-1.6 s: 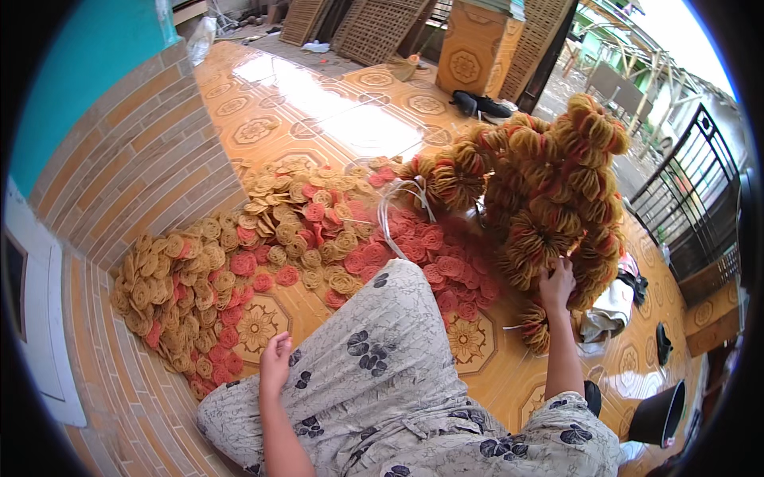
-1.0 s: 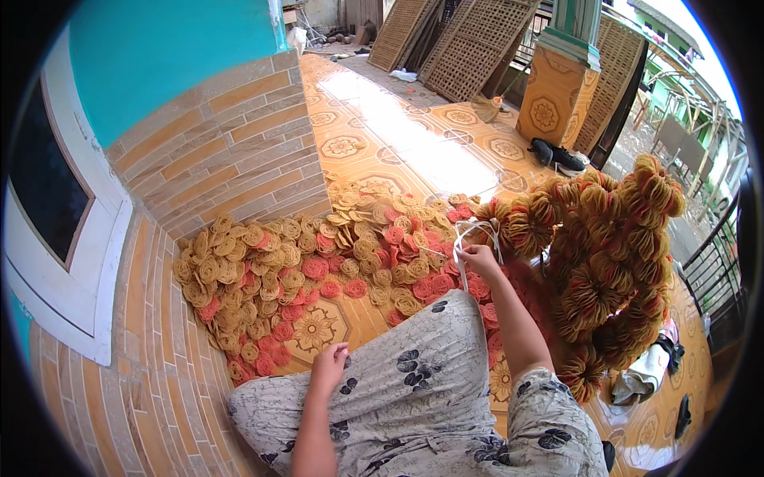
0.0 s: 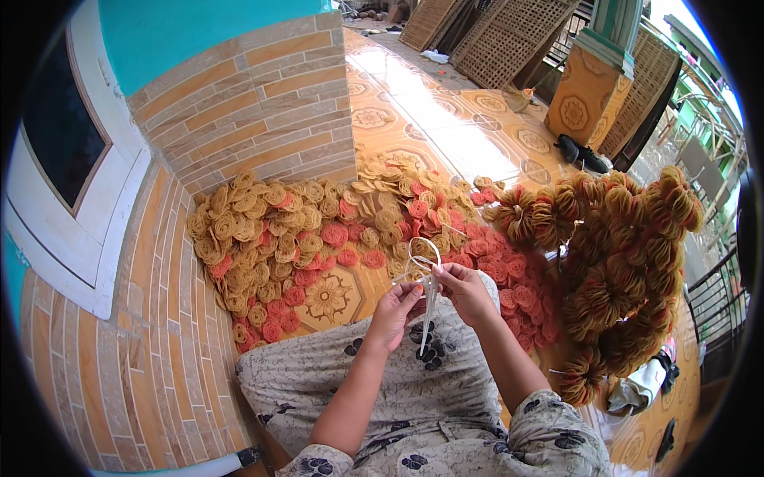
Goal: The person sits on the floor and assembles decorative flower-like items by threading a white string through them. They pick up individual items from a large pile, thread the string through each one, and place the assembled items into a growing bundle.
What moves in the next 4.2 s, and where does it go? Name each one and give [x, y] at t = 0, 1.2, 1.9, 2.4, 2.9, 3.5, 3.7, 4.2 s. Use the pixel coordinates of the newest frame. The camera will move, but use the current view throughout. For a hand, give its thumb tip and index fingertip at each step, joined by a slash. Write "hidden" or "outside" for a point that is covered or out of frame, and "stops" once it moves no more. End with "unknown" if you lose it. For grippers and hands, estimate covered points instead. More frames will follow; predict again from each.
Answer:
white plastic string: [430, 286] [400, 286] [389, 300] [339, 341] [332, 351] stops
white plastic string: [424, 253] [423, 271] [414, 278] [365, 306] [350, 314] stops
left hand: [417, 288]/[422, 287] [399, 290]/[393, 276] [384, 309]/[389, 308] [340, 351]/[344, 349] [334, 366]/[325, 355] [336, 363]/[336, 364] [338, 364]/[336, 365] [337, 359]/[341, 358]
right hand: [438, 269]/[435, 275] [409, 293]/[408, 298] [395, 307]/[390, 307] [349, 340]/[347, 344] [342, 355]/[342, 356] stops

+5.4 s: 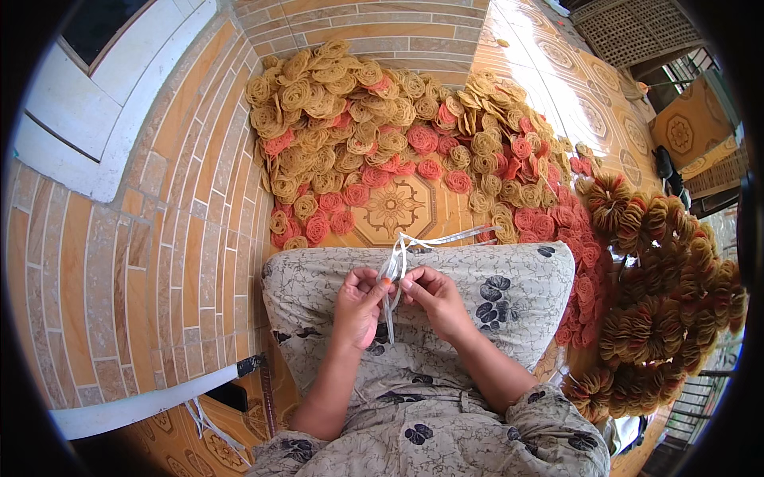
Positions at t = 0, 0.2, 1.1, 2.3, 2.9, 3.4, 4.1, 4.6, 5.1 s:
white plastic string: [392, 268] [374, 284] [445, 259] [406, 96] [518, 274] [354, 292] [352, 342] [360, 347] [360, 352]
white plastic string: [424, 242] [423, 246] [608, 246] [592, 247] stops
thin wooden needle: [550, 186] [550, 186] [550, 186] [550, 186] [550, 186] [550, 186] [547, 173] [544, 160] [420, 197]
left hand: [382, 282]/[371, 273] [361, 277]/[354, 270] [442, 279]/[430, 264] [421, 120]/[418, 119] [470, 263]/[488, 289] [291, 192]/[307, 193] [393, 205]/[398, 205] [397, 198]/[401, 197] [390, 199]/[393, 196]
right hand: [406, 281]/[402, 282] [429, 266]/[427, 273] [557, 275]/[557, 271] [625, 288]/[617, 291] [496, 303]/[487, 317] [408, 365]/[407, 378] [540, 177]/[540, 178] [544, 159]/[546, 158] [444, 194]/[447, 195]

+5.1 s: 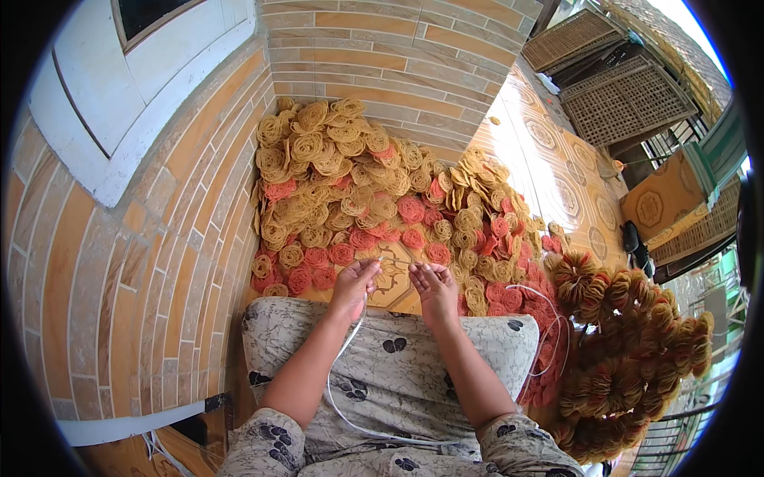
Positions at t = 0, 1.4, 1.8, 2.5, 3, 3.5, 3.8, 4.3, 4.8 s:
white plastic string: [333, 403] [334, 402] [358, 396] [351, 381] [362, 379] stops
stack of yellow spiral discs: hidden hidden hidden [466, 220] [416, 239] [412, 242] [390, 269] stops
left hand: [376, 263]/[379, 261] [376, 263]/[379, 262] [387, 271]/[381, 257] [390, 276]/[395, 282] [388, 273]/[388, 272] [391, 276]/[390, 278] [390, 274]/[389, 276] [389, 282]/[387, 283] [388, 277]/[390, 276]
right hand: [427, 265]/[430, 266] [415, 267]/[419, 267] [418, 266]/[423, 266] [464, 224]/[474, 211] [418, 244]/[425, 244] [413, 248]/[417, 245] [416, 269]/[415, 252] [418, 257]/[421, 250] [433, 235]/[435, 232]

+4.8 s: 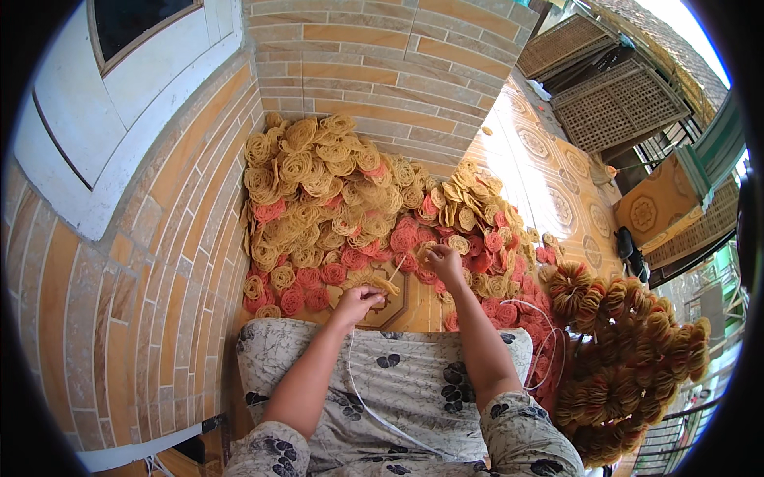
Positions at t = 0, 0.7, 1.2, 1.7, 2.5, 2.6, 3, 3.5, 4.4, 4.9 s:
right hand: [426, 252]/[428, 248] [431, 255]/[437, 241] [395, 278]/[398, 261] [405, 260]/[408, 259] [418, 273]/[426, 264] [415, 283]/[426, 269] [408, 272]/[420, 260] [409, 280]/[416, 268] [409, 281]/[408, 272] [422, 251]/[426, 250]

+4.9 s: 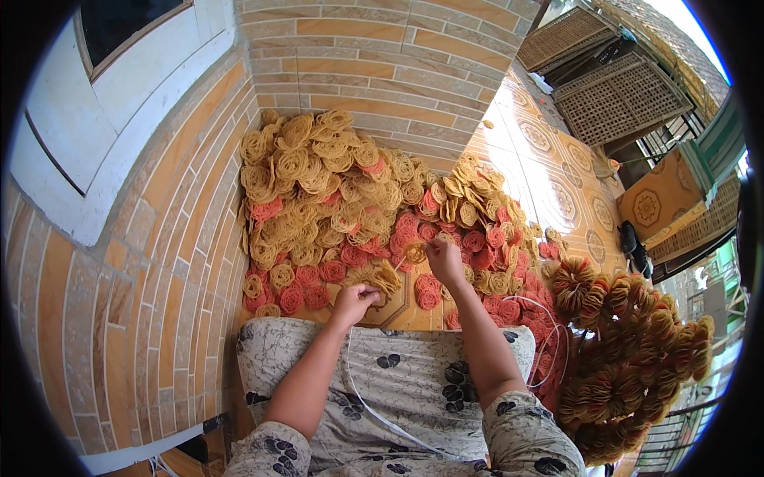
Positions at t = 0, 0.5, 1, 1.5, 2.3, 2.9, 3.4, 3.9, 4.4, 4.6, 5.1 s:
white plastic string: [362, 401] [363, 400] [363, 403] [362, 402] [394, 367] [411, 354] stops
stack of yellow spiral discs: [386, 279] [387, 276] [386, 277] [391, 278] [385, 302] [383, 317] stops
stack of red and yellow spiral discs: hidden hidden hidden hidden [430, 290] [430, 290] [420, 286] [413, 262] [389, 285] stops
left hand: [378, 295]/[377, 292] [379, 293]/[378, 290] [380, 294]/[380, 291] [385, 296]/[387, 292] [386, 292]/[390, 291] [394, 305]/[393, 299] [383, 294]/[384, 294] [387, 298]/[388, 298] stops
right hand: [423, 247]/[427, 247] [437, 242]/[442, 239] [420, 241]/[415, 250] [419, 240]/[418, 250] [394, 269]/[404, 260] [416, 254]/[429, 251] [422, 289]/[426, 275] [421, 264]/[425, 261] [418, 289]/[418, 277] [422, 281]/[429, 268] [420, 277]/[428, 259]

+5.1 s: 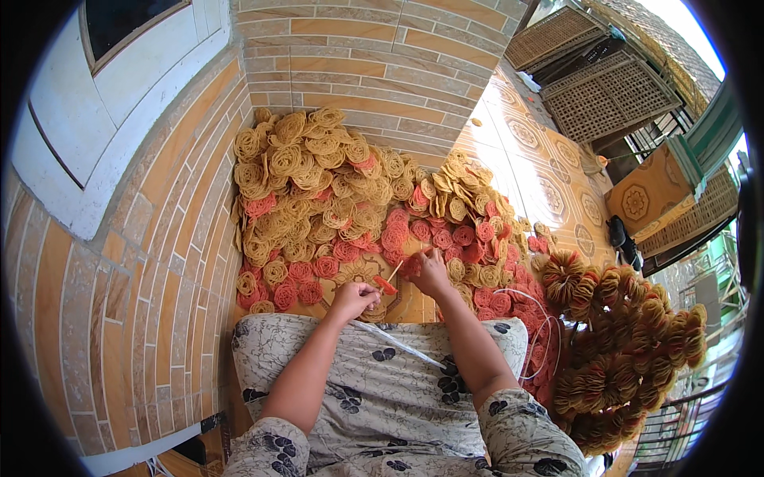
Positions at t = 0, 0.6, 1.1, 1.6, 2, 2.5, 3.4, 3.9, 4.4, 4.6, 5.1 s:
right hand: [412, 272]/[419, 254] [406, 270]/[413, 263] [413, 271]/[421, 252] [410, 265]/[409, 258] [407, 271]/[407, 263] [405, 266]/[411, 262] [415, 253]/[415, 247] [409, 261]/[410, 257] [412, 247]/[409, 248] [468, 256]/[492, 252] [431, 253]/[428, 245]

